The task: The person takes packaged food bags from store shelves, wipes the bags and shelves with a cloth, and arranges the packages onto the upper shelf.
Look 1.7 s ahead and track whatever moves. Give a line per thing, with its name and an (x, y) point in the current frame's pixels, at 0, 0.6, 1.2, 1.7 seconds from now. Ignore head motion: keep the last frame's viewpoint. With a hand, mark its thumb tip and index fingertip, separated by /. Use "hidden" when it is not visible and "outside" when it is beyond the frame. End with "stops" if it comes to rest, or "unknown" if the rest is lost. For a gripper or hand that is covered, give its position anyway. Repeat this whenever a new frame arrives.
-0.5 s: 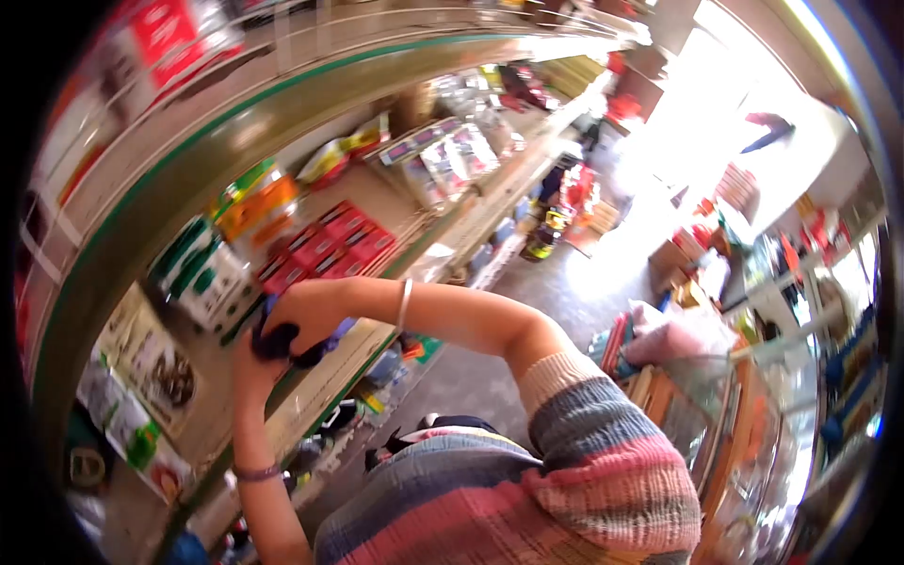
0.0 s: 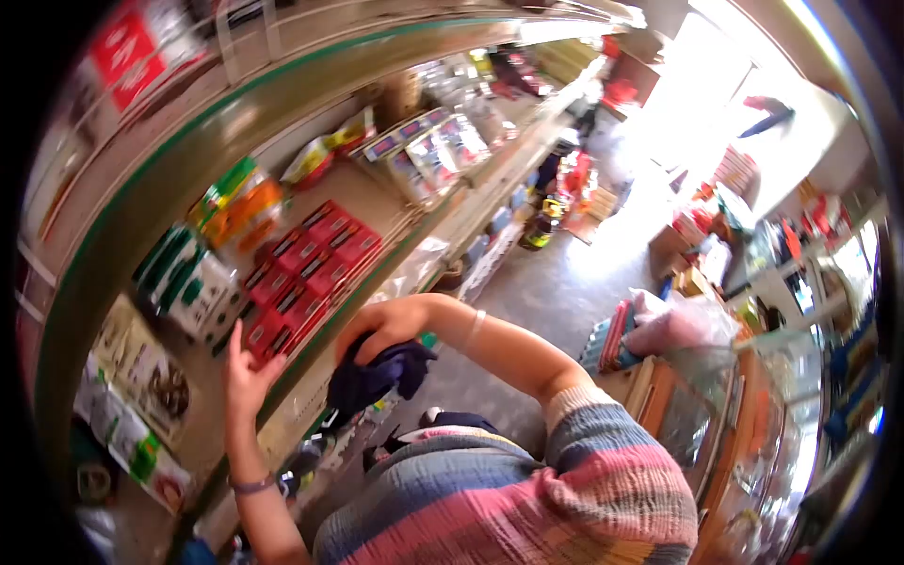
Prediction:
dark blue cloth: (377, 374) (369, 407) (285, 428) (224, 419)
left hand: (280, 361)/(242, 325) (355, 434)/(346, 405) (322, 505)/(310, 497) (261, 548)/(254, 543)
right hand: (364, 366)/(342, 365) (355, 368)/(337, 381) (279, 406)/(258, 397) (200, 425)/(201, 417)

